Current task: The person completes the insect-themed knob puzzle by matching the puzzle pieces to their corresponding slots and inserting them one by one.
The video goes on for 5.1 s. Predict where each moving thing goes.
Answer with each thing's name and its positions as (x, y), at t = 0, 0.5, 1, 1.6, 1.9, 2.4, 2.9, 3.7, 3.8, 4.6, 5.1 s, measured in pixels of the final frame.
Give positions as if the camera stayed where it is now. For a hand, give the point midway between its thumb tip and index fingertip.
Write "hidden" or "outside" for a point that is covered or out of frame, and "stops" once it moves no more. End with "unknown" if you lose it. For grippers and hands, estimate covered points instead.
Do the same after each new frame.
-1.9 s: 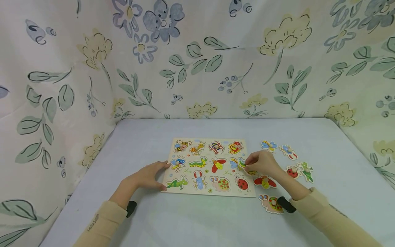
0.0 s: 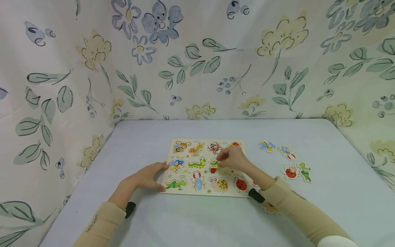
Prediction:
green caterpillar puzzle piece: (218, 164) (209, 164) (202, 164) (197, 164) stops
right hand: (218, 164) (210, 165) (204, 164) (198, 163) (197, 163) (194, 162) (193, 164) (193, 165) (193, 165) (194, 165) (201, 164)

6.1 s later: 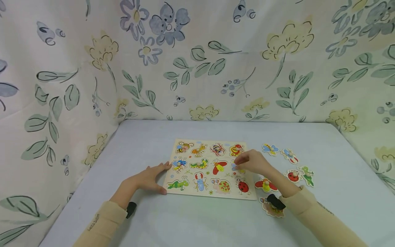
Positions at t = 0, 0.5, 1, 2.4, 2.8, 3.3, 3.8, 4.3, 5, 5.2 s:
red-winged firefly puzzle piece: (266, 185) (266, 185) (266, 185) (266, 184) (264, 180) (257, 178) (249, 177) (241, 175) (231, 171) (228, 170)
right hand: (234, 167) (248, 173) (261, 179) (264, 183) (261, 177) (253, 176) (246, 175) (238, 173) (229, 170) (226, 169)

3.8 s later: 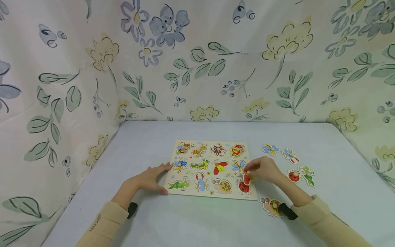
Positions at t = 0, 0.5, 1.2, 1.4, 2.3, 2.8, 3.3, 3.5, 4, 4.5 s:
red-winged firefly puzzle piece: (250, 177) (242, 175) (232, 171) (228, 170) (221, 167) stops
right hand: (247, 175) (239, 174) (230, 170) (227, 169) (218, 167) (216, 166) (217, 167) (217, 167) (225, 163) (237, 159)

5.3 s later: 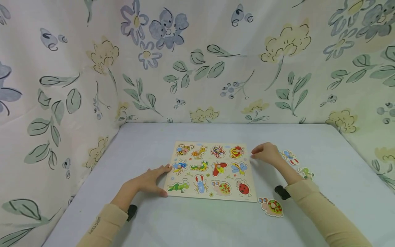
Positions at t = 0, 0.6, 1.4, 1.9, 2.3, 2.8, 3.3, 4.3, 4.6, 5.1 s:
blue-winged bee puzzle piece: hidden hidden (269, 150) (269, 150) (268, 151) (261, 153) (251, 159) (239, 167) stops
right hand: (253, 156) (264, 150) (271, 150) (270, 151) (269, 152) (263, 154) (253, 159) (240, 168) stops

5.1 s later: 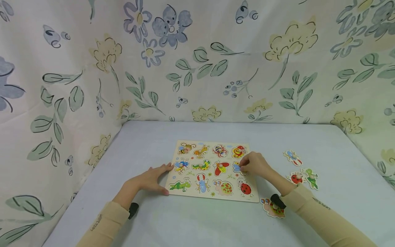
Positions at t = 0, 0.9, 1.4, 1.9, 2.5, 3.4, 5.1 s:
right hand: (240, 169) (240, 170) (241, 169) (250, 167) (266, 167) (285, 170) (310, 177)

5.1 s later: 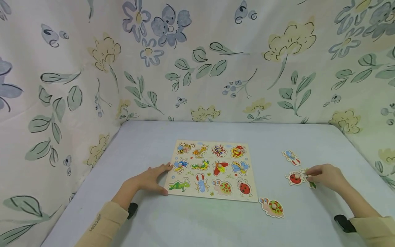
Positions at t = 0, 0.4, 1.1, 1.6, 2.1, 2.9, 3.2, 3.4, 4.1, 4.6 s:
green mantis puzzle piece: (310, 179) (310, 179) (310, 177) (298, 176) (284, 174) (265, 176) (250, 180) (244, 181) (228, 181) (213, 179)
right hand: (309, 177) (309, 178) (312, 177) (300, 176) (286, 176) (264, 178) (249, 182) (243, 183) (228, 183) (211, 182)

